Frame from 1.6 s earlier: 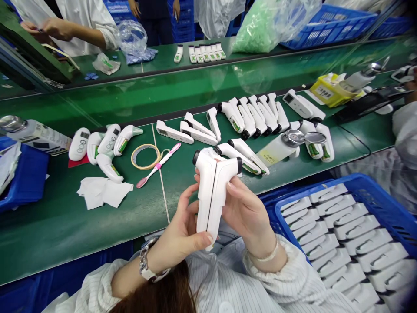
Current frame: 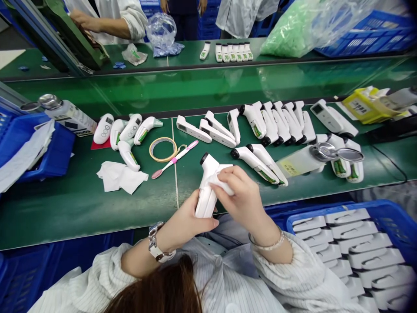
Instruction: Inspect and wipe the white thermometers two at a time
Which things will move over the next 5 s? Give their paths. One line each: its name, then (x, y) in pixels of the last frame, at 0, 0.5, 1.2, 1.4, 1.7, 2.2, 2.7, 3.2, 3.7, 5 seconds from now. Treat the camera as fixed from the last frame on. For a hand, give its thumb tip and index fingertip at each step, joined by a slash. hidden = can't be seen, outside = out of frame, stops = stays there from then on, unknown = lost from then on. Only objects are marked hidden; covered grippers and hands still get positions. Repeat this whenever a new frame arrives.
white infrared thermometer: (205, 184) (205, 186) (132, 176) (129, 171) (118, 170) (117, 169) (129, 170) (152, 172) (162, 177) (188, 184)
white infrared thermometer: (213, 195) (212, 199) (145, 175) (141, 170) (132, 168) (131, 167) (142, 170) (166, 173) (175, 178) (211, 176)
crumpled white wiping cloth: (222, 179) (221, 183) (238, 168) stops
pink and white toothbrush: (175, 160) (175, 160) (175, 163) (181, 160) (177, 162) (178, 151) (191, 138) (195, 174) (193, 231) (184, 148)
thin beige tape roll: (163, 150) (163, 150) (168, 153) (176, 152) (171, 156) (172, 151) (169, 160) stops
left hand: (219, 221)/(213, 198) (217, 222)/(212, 205) (152, 204)/(148, 189) (148, 197)/(146, 185) (141, 192)/(138, 181) (141, 191)/(137, 180) (151, 192)/(147, 181) (171, 207)/(168, 188) (133, 176)/(176, 184) (193, 193)/(192, 177)
right hand: (213, 192)/(212, 188) (219, 186)/(219, 183) (187, 164)/(173, 161) (194, 160)/(183, 156) (184, 162)/(182, 164) (178, 156)/(180, 160) (189, 136)/(179, 149) (212, 188)/(191, 166) (208, 220)/(185, 217) (208, 177)/(205, 172)

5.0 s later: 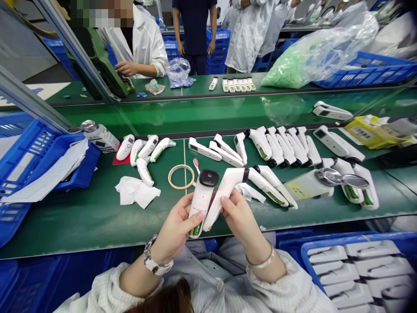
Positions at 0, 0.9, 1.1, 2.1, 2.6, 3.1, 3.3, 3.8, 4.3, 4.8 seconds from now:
white infrared thermometer: (201, 202) (201, 201) (201, 202) (203, 208) (203, 211) (205, 213) (206, 213) (210, 219) (212, 209) (206, 206)
white infrared thermometer: (222, 195) (226, 204) (226, 205) (224, 211) (223, 213) (223, 211) (224, 211) (249, 182) (245, 204) (227, 206)
left hand: (205, 211)/(204, 195) (196, 200)/(207, 193) (194, 199)/(206, 193) (208, 223)/(207, 198) (204, 216)/(207, 203) (211, 223)/(207, 206) (214, 226)/(207, 204) (218, 231)/(211, 211) (217, 228)/(208, 202) (216, 213)/(205, 189)
right hand: (220, 196)/(216, 191) (243, 188)/(221, 186) (239, 191)/(220, 186) (223, 219)/(228, 186) (223, 215)/(226, 187) (223, 213)/(225, 186) (224, 213)/(228, 184) (231, 192)/(253, 162) (240, 192)/(235, 189) (221, 213)/(225, 186)

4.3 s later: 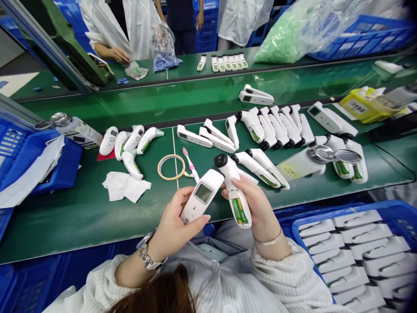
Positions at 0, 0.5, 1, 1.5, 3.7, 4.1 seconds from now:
white infrared thermometer: (201, 197) (195, 194) (199, 195) (189, 190) hidden hidden
white infrared thermometer: (235, 190) (216, 193) (220, 199) (232, 195) hidden hidden
white infrared thermometer: (256, 98) (256, 98) (256, 98) (256, 98) hidden (202, 121)
white infrared thermometer: (259, 92) (259, 92) (259, 92) (259, 92) hidden (212, 126)
left hand: (206, 215)/(197, 191) (205, 202)/(194, 177) (202, 201)/(194, 175) (187, 189)/(190, 179) unknown
right hand: (230, 178)/(225, 175) (210, 200)/(214, 173) (210, 195)/(213, 171) (229, 191)/(224, 183) unknown

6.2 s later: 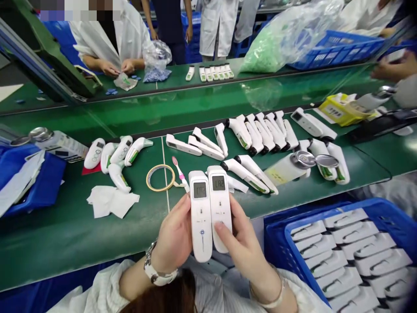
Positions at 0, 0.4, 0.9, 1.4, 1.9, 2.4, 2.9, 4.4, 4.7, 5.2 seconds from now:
white infrared thermometer: (201, 216) (200, 219) (204, 221) (206, 225) (205, 226) (208, 227) (204, 229) (201, 223) (198, 225) (202, 219)
white infrared thermometer: (220, 209) (221, 211) (225, 216) (228, 220) (228, 219) (235, 222) (239, 222) (231, 220) (232, 219) (227, 216)
left hand: (191, 193)/(203, 186) (192, 196)/(204, 185) (195, 197)/(208, 189) (197, 202)/(211, 192) (196, 202)/(212, 195) (196, 219)/(211, 202) (198, 207)/(211, 194) (212, 210)/(202, 187) (201, 201)/(205, 190) (205, 208)/(197, 183)
right hand: (218, 220)/(223, 190) (213, 235)/(226, 191) (242, 221)/(230, 193) (228, 234)/(232, 197) (244, 218)/(228, 196) (251, 232)/(232, 210) (259, 230)/(238, 205) (222, 235)/(222, 209) (227, 230)/(227, 205) (224, 229)/(226, 201)

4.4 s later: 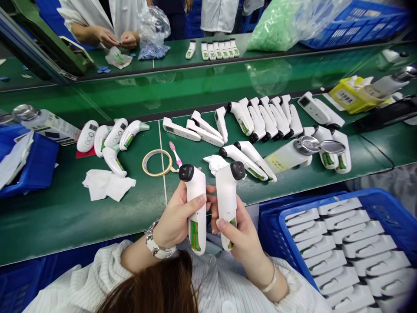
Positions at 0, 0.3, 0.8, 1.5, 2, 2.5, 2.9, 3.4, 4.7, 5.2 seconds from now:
white infrared thermometer: (196, 207) (194, 208) (198, 203) (199, 204) (185, 182) (183, 199) (186, 200) (190, 200) outside outside
white infrared thermometer: (227, 204) (228, 203) (223, 201) (224, 203) (212, 217) (215, 220) (216, 210) (220, 207) outside outside
left hand: (207, 194)/(199, 172) (197, 185)/(202, 174) (200, 192)/(194, 168) (203, 200)/(197, 172) (198, 178)/(185, 148) (185, 176)/(187, 161) (172, 168)/(187, 165) (181, 173)/(189, 169) unknown
right hand: (217, 218)/(218, 194) (223, 214)/(224, 190) (219, 213)/(223, 186) (220, 216)/(222, 188) (216, 240)/(205, 203) (223, 235)/(207, 201) (228, 203)/(212, 190) (221, 219)/(228, 183) outside outside

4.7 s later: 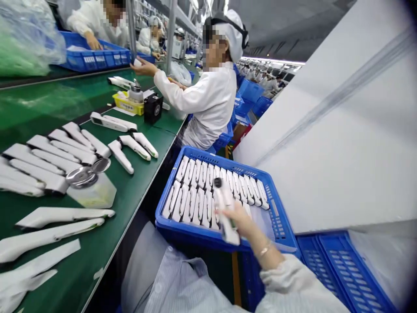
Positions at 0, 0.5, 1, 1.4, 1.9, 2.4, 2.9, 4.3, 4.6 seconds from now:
white infrared thermometer: (223, 209) (252, 220) hidden hidden hidden hidden hidden hidden hidden
white infrared thermometer: (229, 212) (257, 219) hidden hidden hidden hidden hidden hidden hidden
white infrared thermometer: (49, 239) (49, 239) (49, 239) (18, 263) outside outside outside hidden hidden
white infrared thermometer: (64, 217) (64, 217) (64, 217) (43, 241) (10, 290) outside outside outside hidden
crumpled white wiping cloth: (31, 276) (31, 276) (31, 276) (31, 276) (31, 276) (31, 276) (31, 276) (37, 285) (48, 278)
right hand: (217, 211)/(217, 203) (254, 210)/(254, 210) (172, 198)/(168, 187) (67, 260)/(65, 240) (31, 311)/(20, 300) outside unknown

